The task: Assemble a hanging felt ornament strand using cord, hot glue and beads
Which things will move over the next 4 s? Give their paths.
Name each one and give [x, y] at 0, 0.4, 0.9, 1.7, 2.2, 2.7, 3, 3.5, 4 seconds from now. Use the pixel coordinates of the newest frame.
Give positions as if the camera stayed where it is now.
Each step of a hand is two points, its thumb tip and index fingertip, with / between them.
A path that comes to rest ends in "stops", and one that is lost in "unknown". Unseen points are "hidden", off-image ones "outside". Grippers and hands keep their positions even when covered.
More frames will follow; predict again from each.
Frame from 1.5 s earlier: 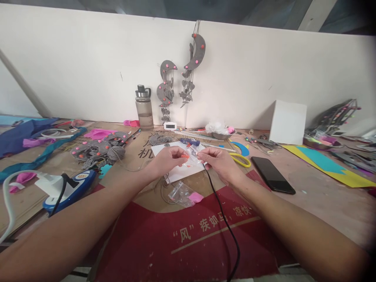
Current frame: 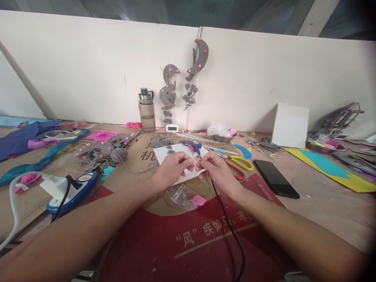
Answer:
right hand: [199, 161]/[204, 164] [195, 163]/[198, 165] [197, 165]/[198, 170] [198, 158]/[197, 167] [194, 165]/[196, 166] [195, 161]/[197, 168] [194, 164]/[196, 169] [194, 163]/[196, 167] [195, 165]/[199, 169]

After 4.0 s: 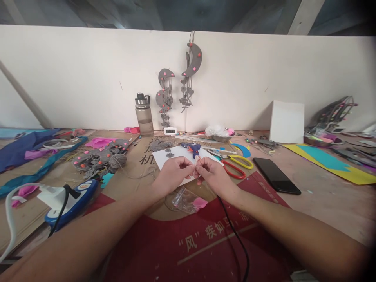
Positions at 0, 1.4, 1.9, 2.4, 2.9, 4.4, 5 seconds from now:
clear plastic bag for orange clay: [195, 169] [195, 164] [196, 158] [194, 152] [195, 154] [195, 161] [196, 162]
left hand: [194, 168]/[193, 171] [192, 167]/[192, 170] [191, 161]/[191, 162] [189, 153]/[188, 158] [190, 156]/[188, 156] [194, 165]/[192, 169] [193, 160]/[190, 160]
right hand: [194, 167]/[198, 171] [202, 165]/[192, 163] [203, 161]/[192, 160] [202, 157]/[196, 156] [204, 160]/[196, 159] [200, 159]/[196, 159] [197, 162]/[195, 165]

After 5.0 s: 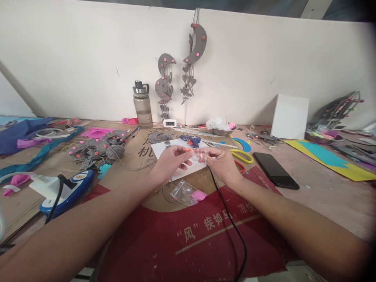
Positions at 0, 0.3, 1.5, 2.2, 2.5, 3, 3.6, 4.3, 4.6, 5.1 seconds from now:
clear plastic bag for orange clay: [196, 154] [196, 154] [198, 155] [197, 155] [197, 156] [198, 156] [196, 160] [191, 169] [192, 169] [193, 161]
left hand: [193, 153]/[190, 153] [195, 155]/[192, 155] [192, 159]/[191, 156] [190, 159]/[189, 157] [191, 159]/[190, 159] [193, 153]/[192, 153] [191, 155]/[189, 162] [193, 167]/[188, 172] [191, 166]/[188, 167] [190, 158]/[187, 161]
right hand: [198, 155]/[195, 158] [198, 155]/[194, 151] [195, 156]/[192, 153] [195, 156]/[193, 153] [195, 156]/[193, 156] [197, 156]/[195, 157] [196, 160]/[193, 160] [196, 168]/[193, 168] [196, 168]/[193, 168] [192, 163]/[190, 161]

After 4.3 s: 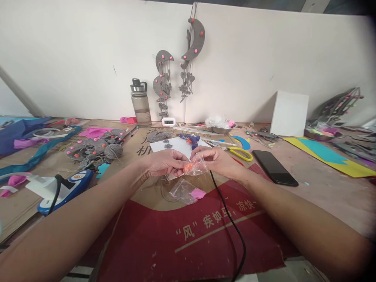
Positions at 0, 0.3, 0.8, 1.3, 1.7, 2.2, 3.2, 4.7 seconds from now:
clear plastic bag for orange clay: [190, 168] [190, 167] [192, 160] [195, 158] [193, 158] [195, 153] [196, 156] [194, 156]
left hand: [192, 166]/[187, 171] [190, 164]/[187, 165] [189, 156]/[186, 160] [186, 155]/[185, 158] [188, 155]/[187, 157] [190, 147]/[187, 152] [194, 154]/[191, 156] [190, 150]/[187, 152]
right hand: [195, 167]/[192, 167] [195, 166]/[192, 167] [191, 162]/[189, 160] [190, 161]/[189, 160] [189, 160]/[188, 160] [195, 154]/[191, 149] [193, 156]/[190, 154] [195, 154]/[193, 156]

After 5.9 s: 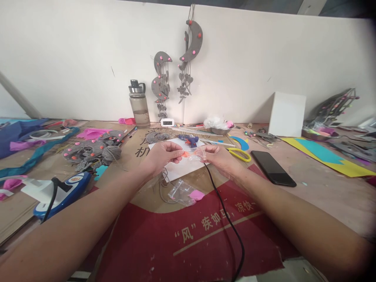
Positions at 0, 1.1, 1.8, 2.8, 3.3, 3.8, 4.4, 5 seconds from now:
clear plastic bag for orange clay: [193, 155] [179, 192] stops
left hand: [187, 152]/[182, 152] [155, 118]/[175, 123] [160, 118]/[178, 120] [156, 124]/[178, 124] [147, 120]/[169, 117] [146, 120]/[169, 117] [142, 116]/[168, 116] [141, 116]/[166, 116]
right hand: [196, 155]/[196, 155] [167, 152]/[156, 147] [173, 149]/[166, 151] [171, 154]/[166, 157] [171, 161]/[156, 152] [160, 168]/[156, 146] [161, 167]/[160, 143] [158, 171]/[154, 146]

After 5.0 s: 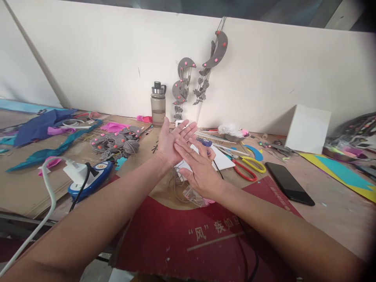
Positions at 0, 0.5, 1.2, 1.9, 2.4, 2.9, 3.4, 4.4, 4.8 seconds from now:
small orange clay ball: hidden [181, 144] [181, 148] [187, 150] [180, 151] [177, 149] [177, 149] [176, 148] [176, 146]
left hand: [166, 117]/[188, 119] [168, 117]/[189, 120] [172, 120]/[190, 126] [172, 125]/[185, 132] [165, 120]/[184, 123] [163, 118]/[183, 121] [167, 120]/[186, 124] stops
right hand: [178, 169]/[176, 145] [182, 164]/[182, 142] [185, 158]/[180, 149] [189, 151]/[186, 146] [186, 159]/[181, 152] [184, 162]/[178, 151] [182, 162]/[177, 149] [179, 167]/[176, 147] [177, 168]/[177, 145]

